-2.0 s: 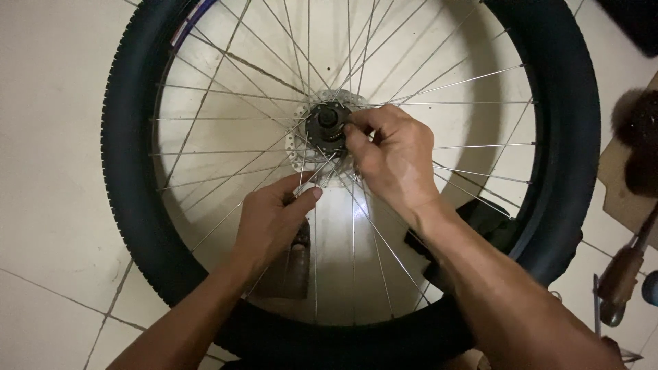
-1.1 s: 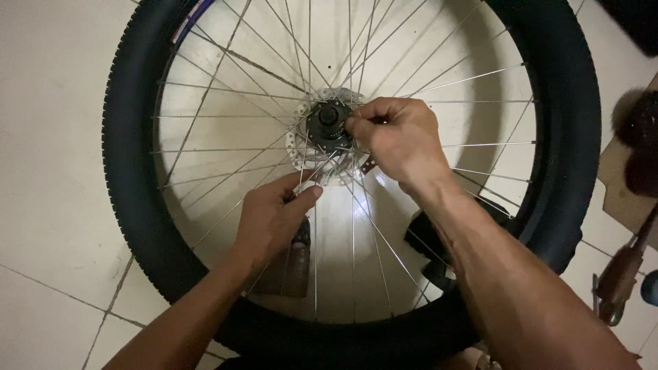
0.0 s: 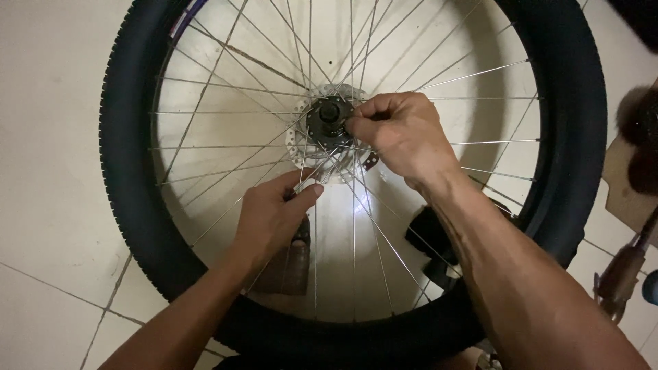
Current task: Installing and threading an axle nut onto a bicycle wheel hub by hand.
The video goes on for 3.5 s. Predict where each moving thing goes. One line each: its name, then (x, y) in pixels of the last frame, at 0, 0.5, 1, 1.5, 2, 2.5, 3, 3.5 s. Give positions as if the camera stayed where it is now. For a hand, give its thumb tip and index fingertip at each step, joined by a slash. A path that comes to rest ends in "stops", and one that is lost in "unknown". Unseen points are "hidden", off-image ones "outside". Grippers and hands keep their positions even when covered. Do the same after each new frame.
left hand: (316, 184)/(310, 173) (318, 185)/(310, 172) (317, 185)/(312, 173) (320, 184)/(311, 174) (319, 182)/(307, 170) (311, 188)/(291, 176) unknown
right hand: (353, 126)/(349, 124) (354, 127)/(349, 123) (355, 130)/(351, 125) (358, 132)/(352, 124) (381, 153)/(359, 131) (468, 188)/(464, 149) outside outside

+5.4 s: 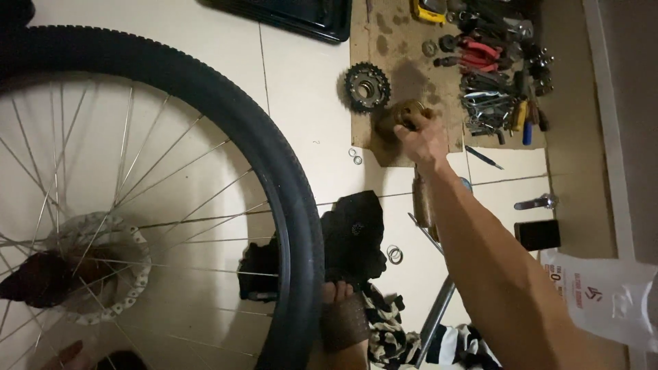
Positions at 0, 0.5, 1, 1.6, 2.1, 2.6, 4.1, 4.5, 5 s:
bicycle wheel with black tire and disc rotor: hidden hidden (60, 276) (39, 288) (40, 281) (46, 280) (34, 287) stops
right hand: (408, 120)/(408, 116) (427, 126)/(428, 115) (342, 171)/(326, 138) (68, 301)/(60, 285) (40, 301)/(36, 275) (41, 303)/(33, 274) (77, 293)/(40, 266) (81, 315)/(39, 286) (68, 314)/(31, 282)

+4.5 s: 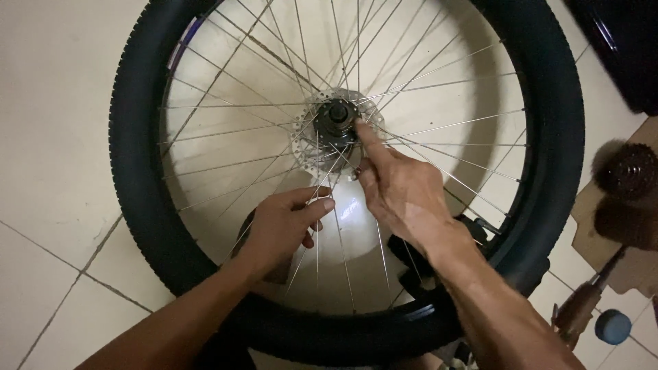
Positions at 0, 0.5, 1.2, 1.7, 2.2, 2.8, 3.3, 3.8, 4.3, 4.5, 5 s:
left hand: (331, 201)/(325, 193) (331, 200)/(324, 193) (329, 199)/(323, 191) (331, 200)/(321, 192) (324, 185)/(315, 172) (322, 186)/(313, 174) stops
right hand: (370, 174)/(360, 131) (361, 166)/(355, 123) (355, 172)/(357, 119) (356, 169)/(358, 119) (355, 169)/(357, 123) (357, 169)/(359, 124) (357, 166)/(357, 123) stops

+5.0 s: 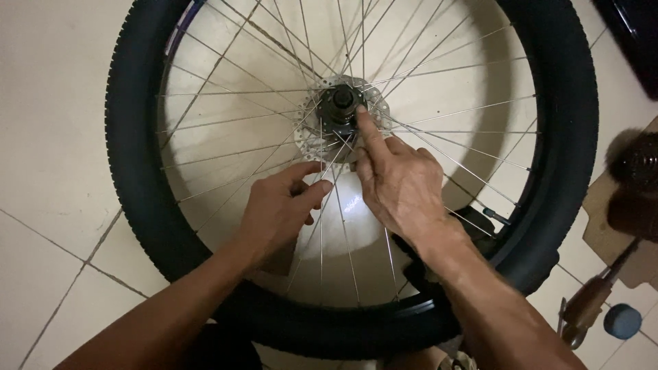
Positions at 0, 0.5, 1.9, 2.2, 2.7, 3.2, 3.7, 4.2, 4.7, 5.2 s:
right hand: (366, 156)/(360, 112) (364, 150)/(362, 108) (383, 151)/(367, 113) (383, 159)/(370, 123) (380, 159)/(366, 131) (392, 147)/(378, 112) (385, 159)/(371, 121) (391, 143)/(374, 112) (385, 136)/(370, 104) (378, 139)/(364, 107)

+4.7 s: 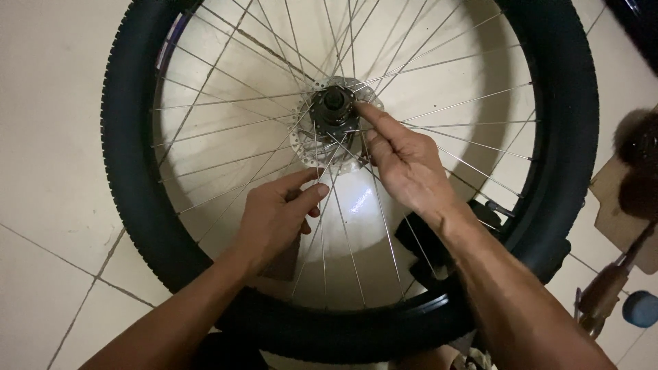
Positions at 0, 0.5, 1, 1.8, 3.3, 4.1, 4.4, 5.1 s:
right hand: (375, 133)/(358, 102) (368, 137)/(352, 106) (366, 146)/(355, 109) (362, 153)/(356, 116) (346, 163)/(348, 119) (347, 168)/(356, 118) (348, 169)/(361, 118) (348, 161)/(371, 107)

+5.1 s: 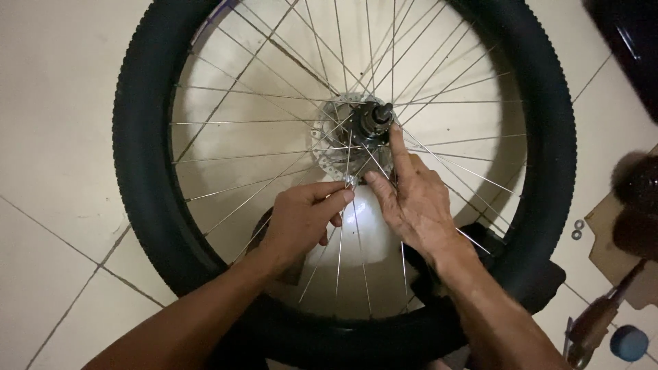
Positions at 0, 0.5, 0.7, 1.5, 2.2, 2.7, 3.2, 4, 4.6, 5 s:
bicycle wheel with black tire and disc rotor: (362, 127) (362, 126) (362, 127) (364, 127) (366, 129) (366, 129) (367, 129) (373, 128) (375, 131) (364, 134)
left hand: (349, 192)/(348, 186) (348, 196)/(343, 189) (348, 196)/(344, 190) (347, 198)/(346, 192) (348, 201)/(349, 192) (349, 200)/(347, 191) (344, 198)/(341, 187) (302, 160)/(297, 143) (304, 171)/(295, 152) (297, 192)/(288, 170)
right hand: (370, 175)/(396, 126) (370, 186)/(384, 139) (368, 185)/(382, 138) (365, 191)/(387, 139) (363, 200)/(388, 146) (363, 198)/(387, 145) (366, 201)/(386, 151) (365, 193)/(378, 144) (416, 210)/(449, 164) outside

